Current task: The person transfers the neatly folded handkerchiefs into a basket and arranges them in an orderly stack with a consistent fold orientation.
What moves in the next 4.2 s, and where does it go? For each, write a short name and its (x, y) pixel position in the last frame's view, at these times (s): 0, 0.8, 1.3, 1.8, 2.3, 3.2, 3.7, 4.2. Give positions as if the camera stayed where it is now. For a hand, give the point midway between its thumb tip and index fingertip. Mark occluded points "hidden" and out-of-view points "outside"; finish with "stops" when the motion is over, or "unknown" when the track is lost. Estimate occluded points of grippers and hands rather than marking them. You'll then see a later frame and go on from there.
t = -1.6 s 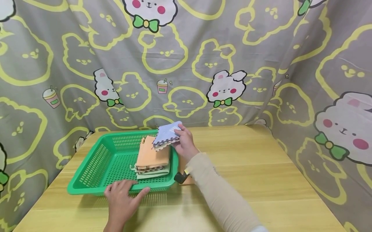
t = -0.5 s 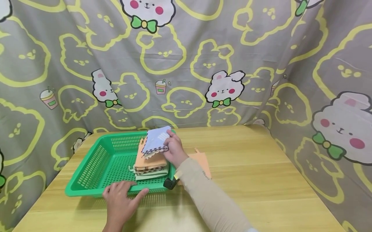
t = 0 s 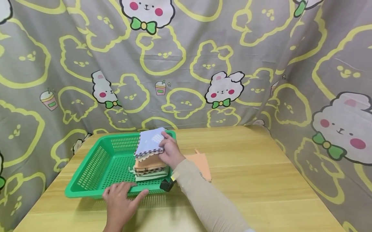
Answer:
light blue handkerchief with checkered trim: (149, 143) (150, 152) (150, 151) (152, 152) stops
right hand: (159, 140) (155, 142) (156, 142) (153, 142) (156, 138) (171, 136) (183, 141) (186, 160)

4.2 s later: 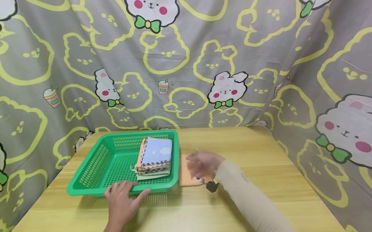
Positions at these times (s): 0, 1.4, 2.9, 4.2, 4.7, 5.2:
folded orange handkerchief: (191, 172) (208, 150) (208, 149) (209, 143) (208, 141) (207, 137)
right hand: (188, 160) (214, 154) (220, 148) (217, 136) (215, 133) (213, 130)

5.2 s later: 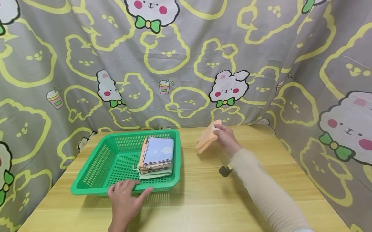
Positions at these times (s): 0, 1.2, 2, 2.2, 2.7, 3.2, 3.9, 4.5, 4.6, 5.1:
folded orange handkerchief: (208, 137) (201, 131) (197, 126) (196, 124) (192, 125) (188, 126) (180, 130) (174, 135) (173, 135) (169, 137)
right hand: (214, 129) (207, 123) (203, 118) (202, 117) (199, 117) (195, 117) (187, 122) (182, 126) (182, 127) (178, 130)

